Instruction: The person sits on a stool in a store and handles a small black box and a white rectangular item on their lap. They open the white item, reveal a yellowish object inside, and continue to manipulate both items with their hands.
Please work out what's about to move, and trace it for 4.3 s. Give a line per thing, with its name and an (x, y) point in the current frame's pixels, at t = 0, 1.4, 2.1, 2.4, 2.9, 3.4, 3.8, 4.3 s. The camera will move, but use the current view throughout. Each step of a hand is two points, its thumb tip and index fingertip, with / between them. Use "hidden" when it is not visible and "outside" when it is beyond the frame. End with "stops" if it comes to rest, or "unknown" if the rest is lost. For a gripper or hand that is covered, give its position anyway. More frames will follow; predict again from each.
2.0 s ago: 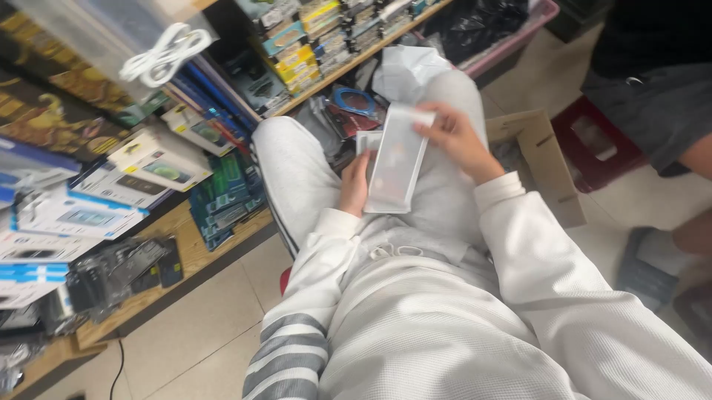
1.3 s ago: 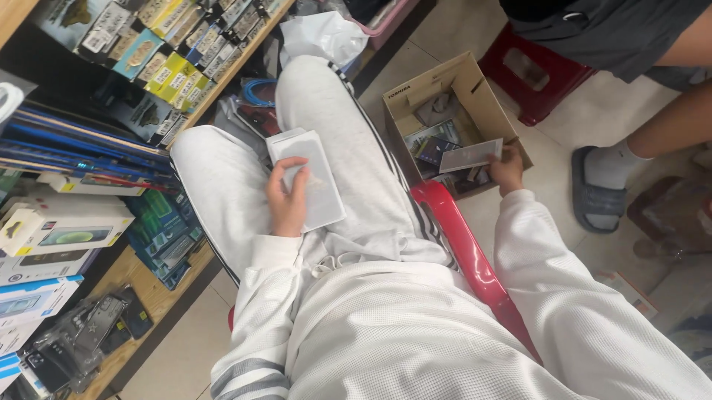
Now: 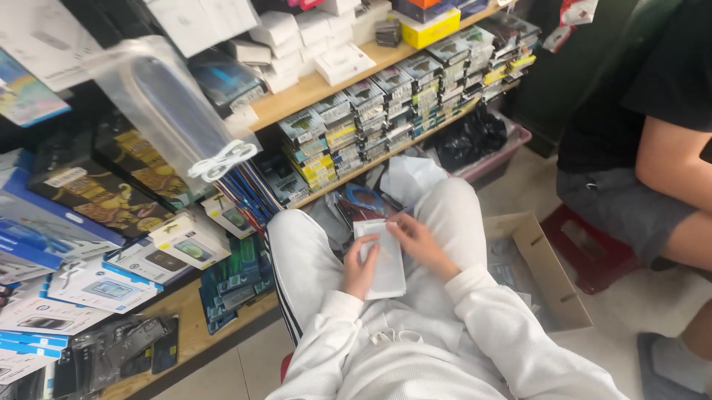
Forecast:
black screen protector with gold print: hidden (410, 213) (431, 198) (403, 220) (389, 217) stops
left hand: (377, 243)/(378, 236) (398, 246)/(396, 248) (373, 234)/(369, 236) (388, 239)/(388, 242) (374, 237)/(381, 246) (382, 237)/(387, 246) (377, 239)/(384, 249) (378, 235)/(382, 251)
right hand: (389, 224)/(387, 222) (417, 204)/(412, 207) (448, 188)/(439, 187) (412, 204)/(410, 205) (383, 235)/(372, 223) (404, 211)/(410, 187) (382, 245)/(369, 235) (389, 234)/(390, 201)

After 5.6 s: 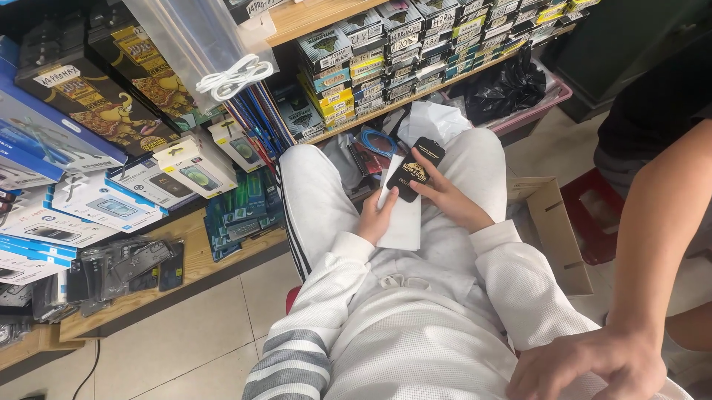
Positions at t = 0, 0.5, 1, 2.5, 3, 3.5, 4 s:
left hand: (399, 182)/(401, 189) (395, 182)/(397, 188) (392, 186)/(393, 191) (388, 184)/(391, 187) (387, 182)/(389, 185) stops
right hand: (409, 183)/(410, 148) (405, 182)/(404, 150) (406, 180)/(404, 162) (406, 178)/(402, 157) (411, 169)/(413, 144) (412, 170)/(419, 142) (405, 180)/(393, 169)

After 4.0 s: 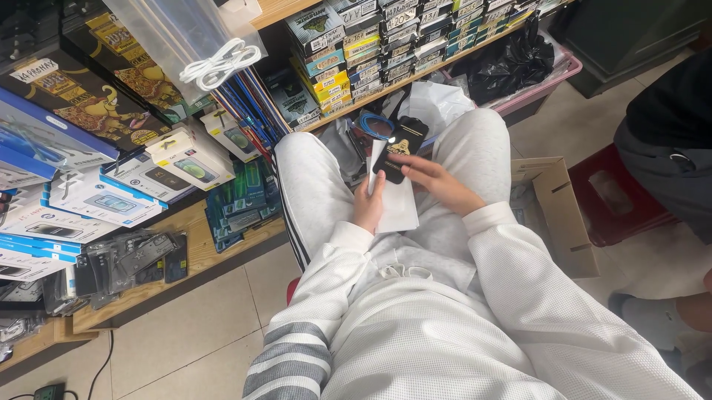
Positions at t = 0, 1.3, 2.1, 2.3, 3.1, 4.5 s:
right hand: (402, 166)/(391, 155) (411, 156)/(412, 129) (398, 169)/(407, 139) (401, 177)/(409, 146) (390, 154)/(381, 151) (416, 145)/(419, 120)

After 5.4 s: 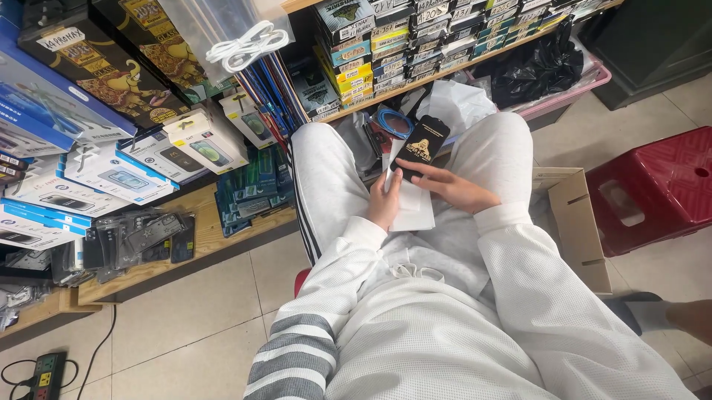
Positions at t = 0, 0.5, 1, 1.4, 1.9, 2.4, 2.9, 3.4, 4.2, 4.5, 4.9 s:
left hand: (401, 165)/(401, 163) (397, 163)/(397, 164) (403, 165)/(403, 164) (399, 164)/(398, 162) (403, 168)/(402, 164) (406, 166)/(405, 165) (410, 167)/(410, 165) (397, 164)/(393, 161) (397, 162)/(395, 161) (416, 172)/(413, 169) (407, 165)/(401, 169)
right hand: (410, 177)/(397, 160) (410, 175)/(404, 144) (433, 147)/(443, 118) (414, 164)/(403, 158) (411, 175)/(399, 159) (428, 156)/(432, 127) (437, 144)/(445, 117) (409, 168)/(397, 151) (428, 151)/(449, 122) (431, 148)/(428, 151) (420, 159)/(415, 162)

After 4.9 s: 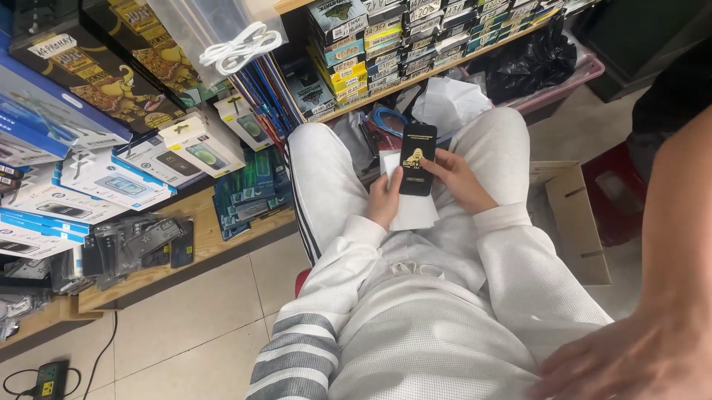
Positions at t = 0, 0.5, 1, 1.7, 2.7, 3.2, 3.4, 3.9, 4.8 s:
black screen protector with gold print: (417, 159) (421, 162) (415, 151) (412, 102) (408, 120) (427, 119) (423, 115) (429, 138) (420, 137)
white translucent sleeve: (412, 203) (409, 202) (411, 197) (410, 189) (410, 189) (416, 192) (418, 192) (417, 196) (415, 197)
left hand: (404, 163)/(398, 168) (406, 166)/(402, 169) (397, 154)/(396, 160) (413, 164)/(406, 164) (404, 164)/(403, 165) (403, 167)/(404, 167) (406, 166)/(408, 165) (412, 168)/(414, 170) (404, 170)/(411, 179)
right hand: (416, 158)/(412, 161) (419, 149)/(416, 145) (409, 142)/(410, 147) (414, 99)/(412, 98) (414, 120)/(412, 116) (427, 118)/(424, 115) (425, 112)/(423, 111) (445, 132)/(454, 139) (531, 167)/(563, 177)

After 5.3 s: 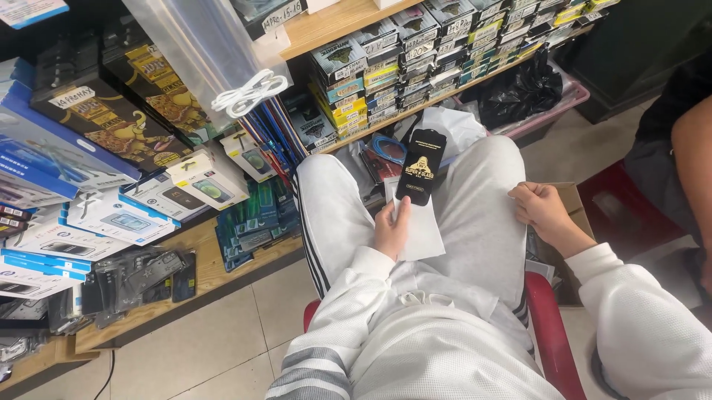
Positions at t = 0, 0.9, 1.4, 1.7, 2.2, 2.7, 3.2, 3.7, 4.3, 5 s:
black screen protector with gold print: (421, 167) (422, 182) (447, 162) (445, 163) (434, 171) (428, 177) (426, 183) hidden hidden hidden
white translucent sleeve: (418, 223) (415, 230) (416, 226) (417, 227) (418, 230) (419, 232) (417, 232) (414, 230) (425, 215) (553, 267)
stack of white sleeves: hidden hidden (398, 212) (400, 211) (399, 209) (401, 209) (400, 207) (399, 206) (400, 200) (423, 239)
left hand: (407, 197)/(412, 202) (412, 193)/(407, 198) (407, 198)/(406, 198) (415, 202)/(413, 200) (413, 200)/(413, 197) (417, 199)/(417, 197) (416, 200)/(416, 197) (409, 198)/(409, 196) (408, 198)/(406, 198) (432, 229)/(436, 224)
right hand: (511, 194)/(523, 204) (424, 181)/(420, 190) (450, 168)/(448, 175) (444, 169)/(442, 171) (434, 176)/(434, 179) (431, 182)/(424, 178) (437, 185)/(438, 156) (424, 199)/(416, 194) (430, 182)/(428, 177) (572, 261)/(579, 260)

